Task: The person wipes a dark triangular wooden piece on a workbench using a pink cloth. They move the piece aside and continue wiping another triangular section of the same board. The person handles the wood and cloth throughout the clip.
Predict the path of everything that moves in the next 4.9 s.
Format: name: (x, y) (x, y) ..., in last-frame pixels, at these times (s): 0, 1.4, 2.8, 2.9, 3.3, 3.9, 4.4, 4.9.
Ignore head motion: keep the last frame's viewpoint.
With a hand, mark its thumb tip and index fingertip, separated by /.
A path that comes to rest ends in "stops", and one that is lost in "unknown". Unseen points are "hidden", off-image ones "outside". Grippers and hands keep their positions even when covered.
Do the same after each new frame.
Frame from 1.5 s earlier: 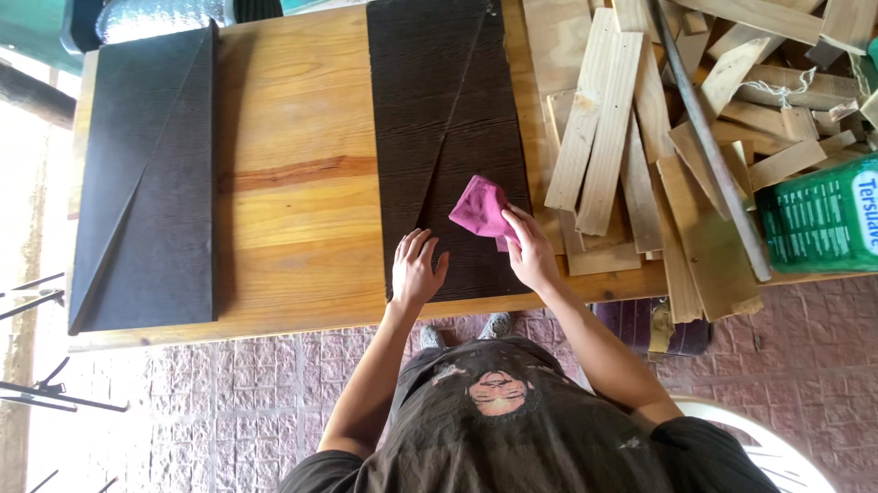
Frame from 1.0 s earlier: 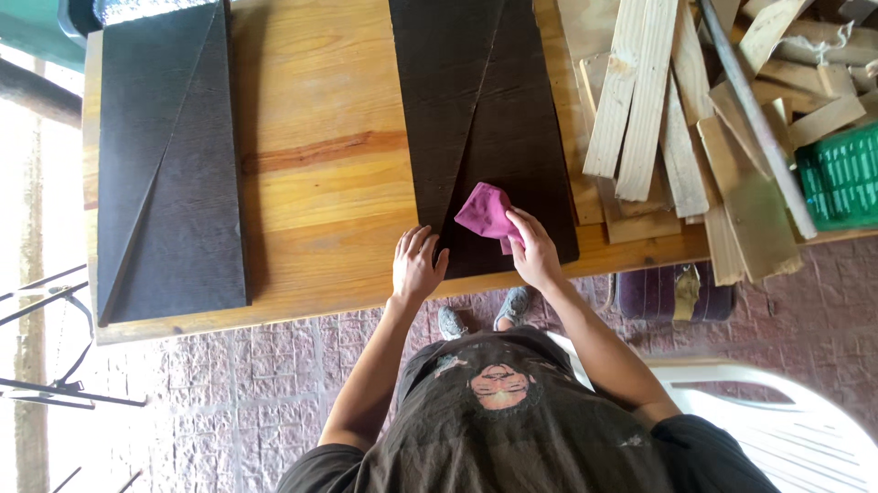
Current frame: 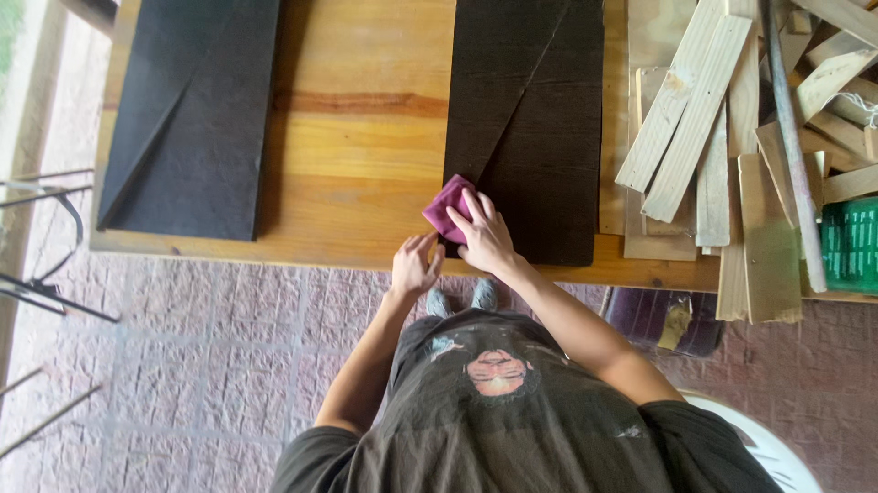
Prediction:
pink cloth: (453, 210) (446, 234) (454, 201) (461, 202) (462, 191) (468, 191) (459, 200) (457, 180)
left hand: (442, 246)/(440, 234) (412, 232)/(414, 228) (423, 225)/(422, 211) (418, 222)/(418, 210) (425, 223)/(425, 217) (429, 222)/(429, 218) stops
right hand: (464, 247)/(450, 210) (453, 261)/(440, 245) (462, 230)/(448, 211) (471, 231)/(457, 213) (469, 218)/(456, 201) (477, 219)/(463, 201) (470, 229)/(454, 210) (464, 207)/(450, 189)

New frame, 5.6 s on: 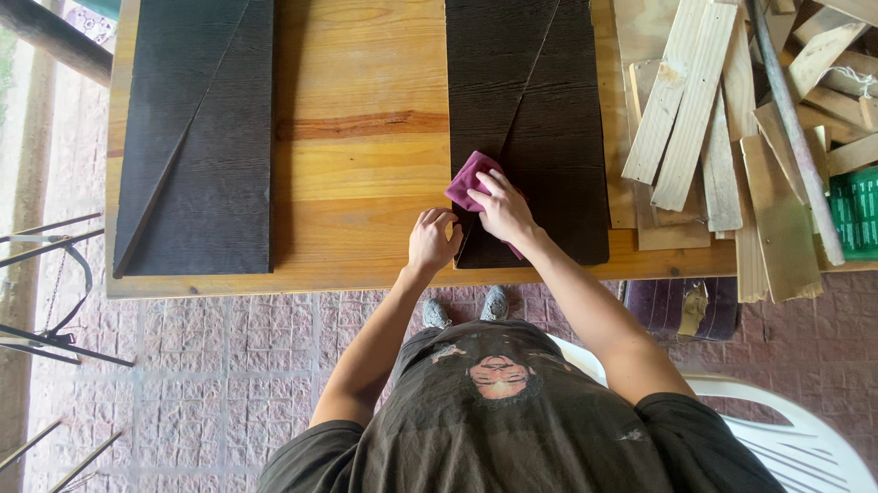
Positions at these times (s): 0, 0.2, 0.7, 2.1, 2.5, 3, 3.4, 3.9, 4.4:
pink cloth: (475, 182) (468, 187) (486, 182) (480, 185) (479, 170) (485, 180) (478, 164) (488, 175) (477, 158)
left hand: (458, 225)/(457, 219) (458, 227)/(455, 216) (464, 235)/(465, 214) (465, 234)/(468, 213) (467, 232)/(470, 209) (468, 233)/(472, 210) (467, 230)/(468, 203) stops
right hand: (484, 210)/(469, 192) (480, 216)/(464, 199) (496, 208)/(480, 190) (493, 210)/(475, 195) (489, 194)/(473, 179) (497, 205)/(480, 189) (487, 188)/(471, 172) (501, 199)/(483, 185) (492, 180)/(473, 168)

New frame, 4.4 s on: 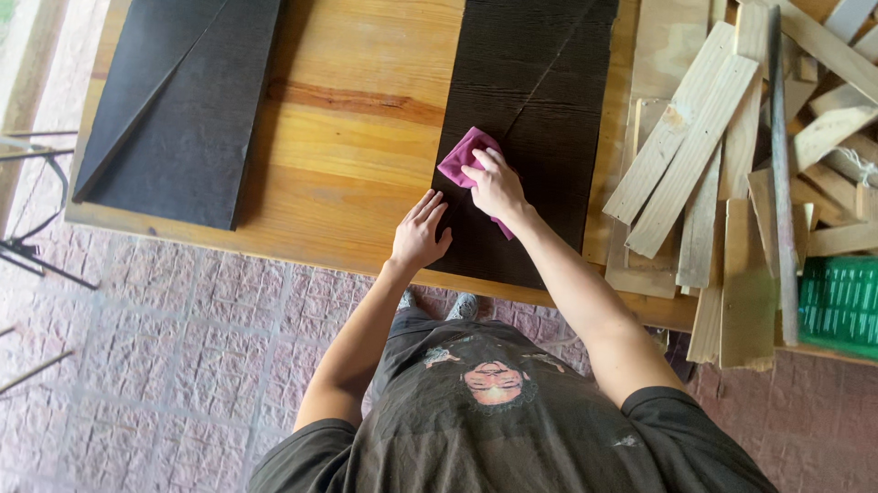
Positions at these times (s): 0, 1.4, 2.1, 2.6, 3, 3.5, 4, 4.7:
pink cloth: (468, 159) (472, 161) (468, 157) (463, 142) (480, 146) (473, 144) (479, 134) (488, 135)
left hand: (449, 227)/(447, 203) (454, 215)/(453, 189) (454, 213)/(453, 189) (462, 202)/(454, 172) (465, 198)/(457, 171) (467, 198)/(459, 166) stops
right hand: (478, 184)/(462, 168) (476, 191)/(465, 164) (469, 187)/(461, 161) (464, 169)/(453, 146) (482, 173)/(471, 149) (473, 171)/(464, 147) (477, 159)/(470, 137) (486, 160)/(479, 136)

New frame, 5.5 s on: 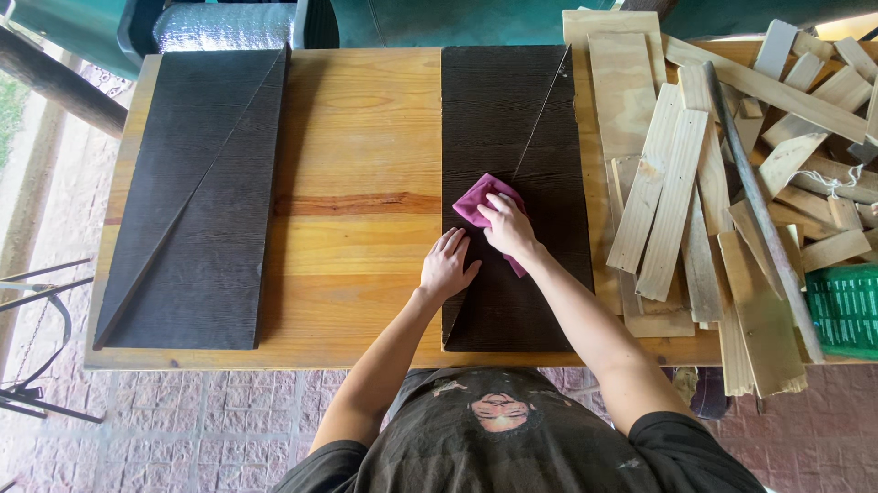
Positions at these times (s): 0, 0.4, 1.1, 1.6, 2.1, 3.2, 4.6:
pink cloth: (486, 204) (489, 212) (478, 205) (488, 186) (486, 194) (494, 181) (493, 179)
left hand: (481, 261)/(469, 236) (477, 252)/(468, 228) (477, 249)/(467, 226) (482, 244)/(475, 217) (484, 237)/(475, 214) (489, 231)/(477, 209) (492, 219)/(479, 195)
right hand: (490, 227)/(477, 206) (494, 235)/(480, 214) (484, 230)/(471, 207) (489, 210)/(479, 188) (487, 218)/(477, 196) (493, 204)/(481, 184) (495, 203)/(481, 182)

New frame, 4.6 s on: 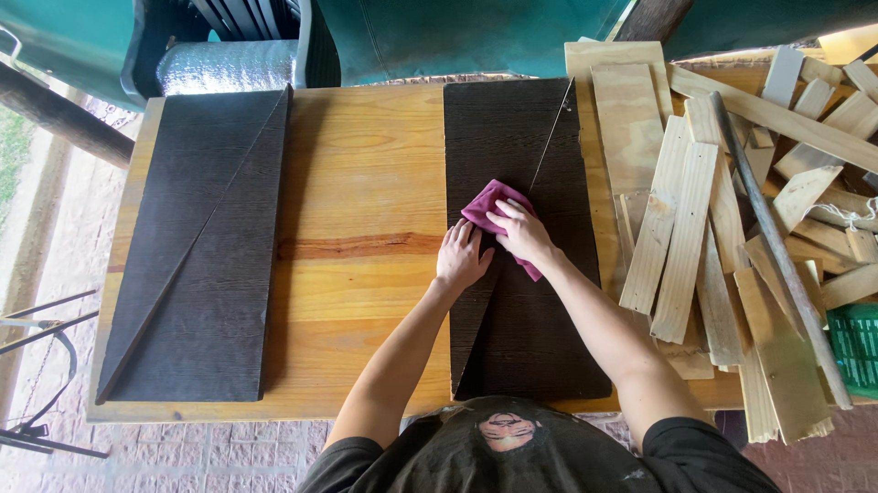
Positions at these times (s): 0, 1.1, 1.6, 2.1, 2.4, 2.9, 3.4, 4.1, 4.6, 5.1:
pink cloth: (495, 210) (503, 206) (497, 210) (505, 191) (489, 199) (500, 194) (487, 205) (478, 203) (498, 188) (500, 208)
right hand: (498, 233)/(483, 213) (502, 229)/(491, 210) (497, 233)/(487, 213) (500, 208)/(494, 188) (488, 219)/(478, 201) (496, 213)/(488, 195) (488, 226)/(475, 207) (483, 226)/(467, 208) (494, 208)/(485, 188) (493, 231)/(490, 206)

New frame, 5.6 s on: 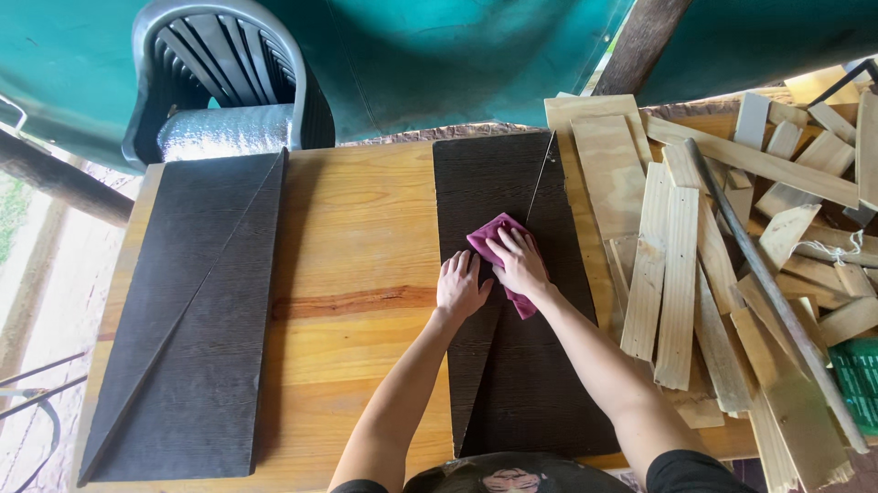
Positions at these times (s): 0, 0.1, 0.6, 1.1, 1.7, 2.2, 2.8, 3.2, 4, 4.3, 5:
pink cloth: (501, 244) (504, 248) (503, 225) (502, 230) (498, 214) (494, 215) (483, 216) (483, 207) (470, 210) (474, 218) (465, 213)
left hand: (494, 280)/(479, 253) (494, 281)/(478, 255) (491, 279)/(476, 253) (495, 274)/(469, 253) (482, 265)/(463, 248) (482, 259)/(460, 243) stops
right hand: (495, 264)/(485, 240) (498, 268)/(489, 243) (493, 241)/(487, 218) (495, 247)/(486, 225) (489, 230)/(480, 209) (487, 232)/(479, 210) (475, 233)/(468, 211) (473, 222)/(467, 201) (462, 226)/(453, 206) (470, 235)/(458, 215) (463, 229)/(451, 213)

